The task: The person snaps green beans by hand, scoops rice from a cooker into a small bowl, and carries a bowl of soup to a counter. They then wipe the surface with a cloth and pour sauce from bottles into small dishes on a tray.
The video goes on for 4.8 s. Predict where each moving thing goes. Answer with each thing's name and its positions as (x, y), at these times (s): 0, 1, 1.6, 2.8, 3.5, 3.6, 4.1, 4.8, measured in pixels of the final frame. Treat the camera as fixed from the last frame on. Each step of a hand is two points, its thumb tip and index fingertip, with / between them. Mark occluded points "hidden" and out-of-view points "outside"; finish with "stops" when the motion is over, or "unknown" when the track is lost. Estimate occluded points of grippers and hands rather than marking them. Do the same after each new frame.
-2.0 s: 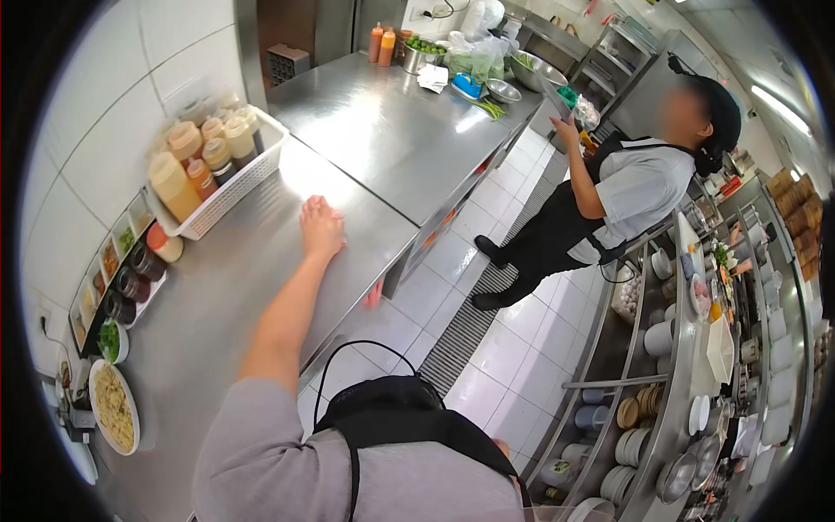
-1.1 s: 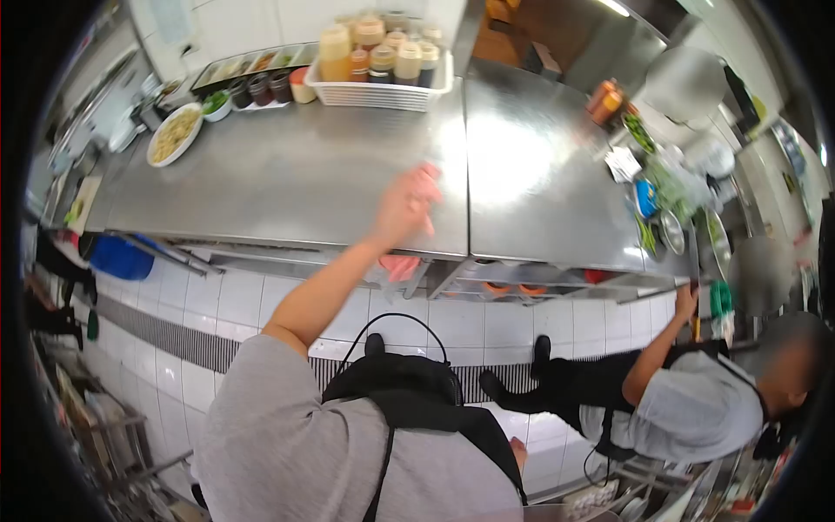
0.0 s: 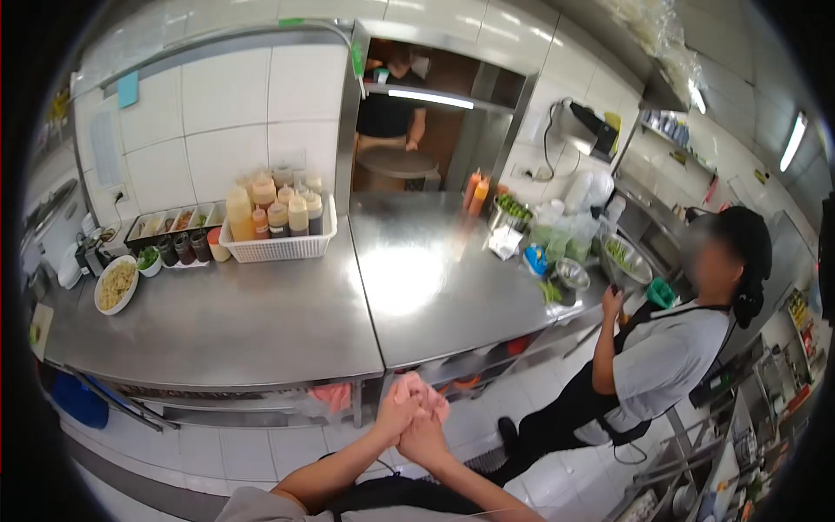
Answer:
pink cloth: (420, 397) (304, 330) (293, 327) (294, 328) (290, 321) (289, 323) (363, 315) (364, 317)
left hand: (417, 390)/(418, 380) (319, 322)/(302, 307) (290, 323)/(275, 313) (265, 381)/(262, 379) (319, 313)/(299, 303) (321, 312)/(300, 305) (390, 307)/(373, 298) (393, 307)/(377, 298)
right hand: (394, 433)/(400, 407) (424, 438)/(418, 428) (381, 394)/(382, 390) (399, 397)/(400, 394) (531, 256)/(529, 252) (564, 221)/(563, 217) (606, 113)/(609, 113) (613, 115)/(619, 107)

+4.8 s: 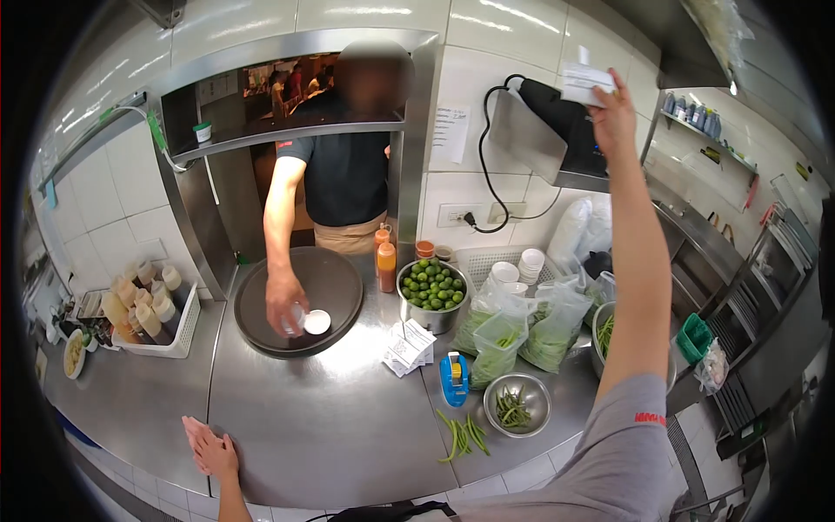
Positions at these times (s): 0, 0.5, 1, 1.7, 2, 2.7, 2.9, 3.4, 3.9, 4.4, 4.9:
white paper order slip: (587, 84) (347, 318) (325, 440) (333, 415) (386, 317) (404, 349) stops
round dark serving tray: (299, 300) (299, 300) (299, 300) (299, 300) (299, 300) (299, 300) (299, 300) (299, 300) (292, 303) (276, 318) (260, 349)
left hand: (223, 437)/(206, 425) (284, 367)/(274, 332) (294, 410)/(296, 403) (316, 414)/(320, 411) (313, 432)/(313, 426) (317, 438)/(315, 431) (320, 439)/(318, 433) (318, 441)/(316, 438) (229, 475)/(229, 466) (132, 497)/(133, 493) (110, 419)/(111, 415)
right hand: (595, 85)/(607, 67) (379, 330)/(366, 263) (340, 451)/(333, 440) (336, 416)/(335, 409) (387, 321)/(388, 310) (450, 302)/(458, 294) (404, 335)/(406, 332) (293, 411)/(295, 409) (273, 361)/(270, 348) (260, 362)/(261, 360) (166, 358)/(169, 352)

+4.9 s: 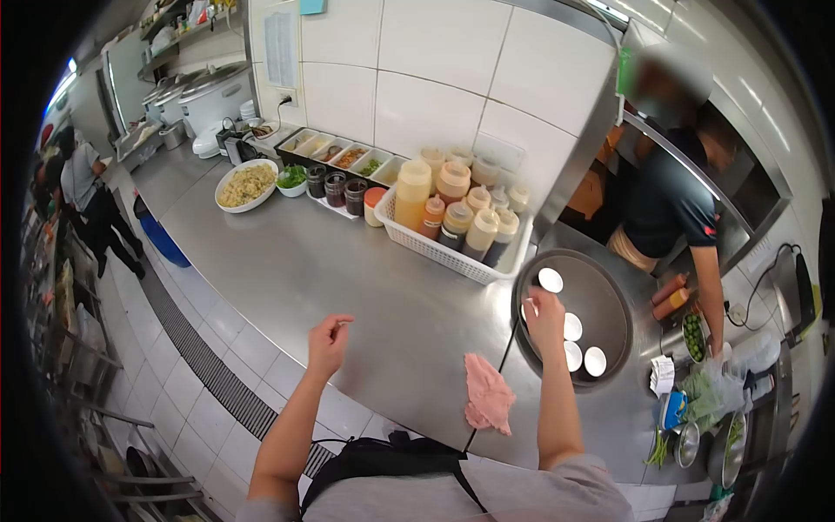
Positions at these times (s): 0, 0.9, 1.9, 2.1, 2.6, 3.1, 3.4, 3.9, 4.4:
squeeze bottle of light brown sauce: (431, 167) (436, 122) (602, 280) (602, 278) (605, 283) (593, 302) (589, 304) (593, 311) (623, 326)
left hand: (343, 322)/(348, 317) (350, 303)/(352, 301) stops
right hand: (524, 297)/(531, 292) (444, 94)/(481, 64) (591, 276)/(587, 260) (587, 273)/(587, 263) (593, 275)/(592, 266) (588, 298)/(585, 285) (582, 301)/(579, 294) (588, 309)/(585, 299) (620, 325)/(618, 311)

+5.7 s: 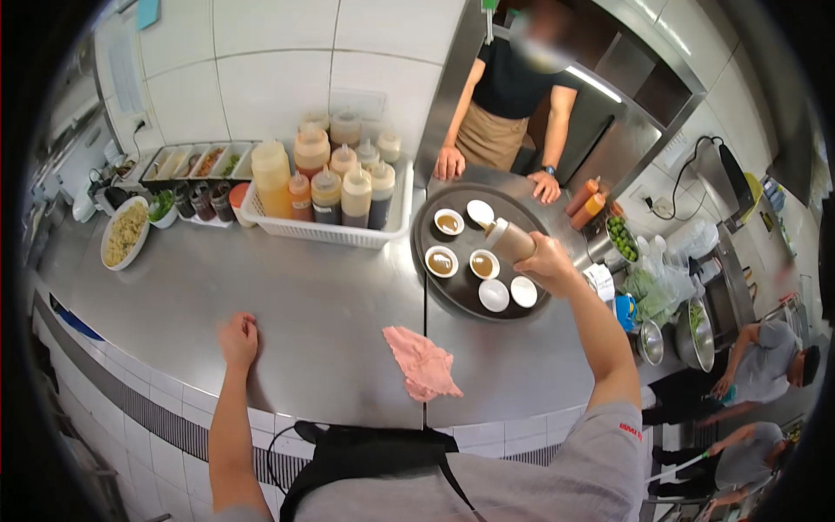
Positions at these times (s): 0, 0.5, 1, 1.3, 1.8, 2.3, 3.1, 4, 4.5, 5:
squeeze bottle of light brown sauce: (524, 251) (512, 226) (498, 230) (419, 122) (267, 113) (285, 139) stops
squeeze bottle of dark sauce: (314, 124) (314, 124) (314, 124) (314, 124) (314, 123) (314, 121) (366, 181) (402, 270) (524, 339) (536, 327)
right hand: (519, 264)/(528, 239) (505, 236)/(504, 211) (496, 241)/(503, 218) (415, 99)/(430, 80) (251, 110)/(285, 77) (305, 126)/(323, 111) (370, 97)/(386, 87) (381, 282)/(433, 244) (513, 344)/(538, 301) (533, 344)/(542, 297)

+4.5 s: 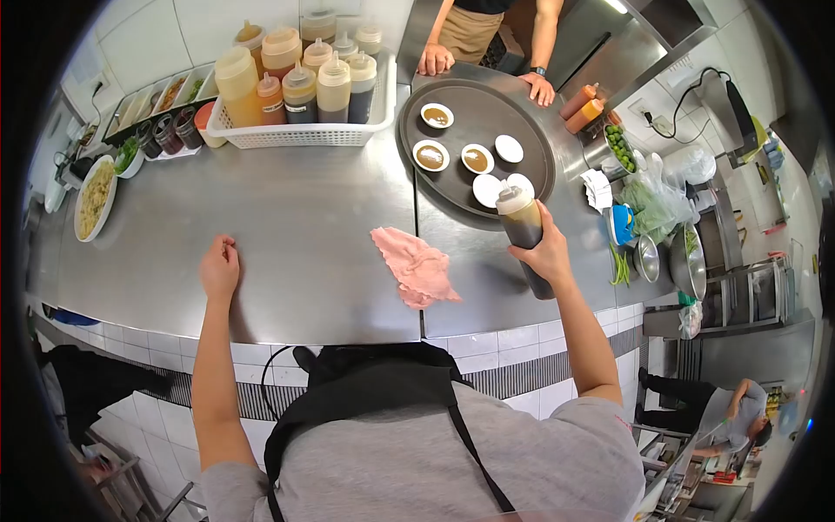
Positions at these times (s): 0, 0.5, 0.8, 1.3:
squeeze bottle of dark sauce: (526, 238) (537, 226) (543, 220) (544, 223)
right hand: (515, 244)/(540, 197) (534, 244)/(543, 195) (542, 238)/(541, 193) (544, 239)/(542, 197)

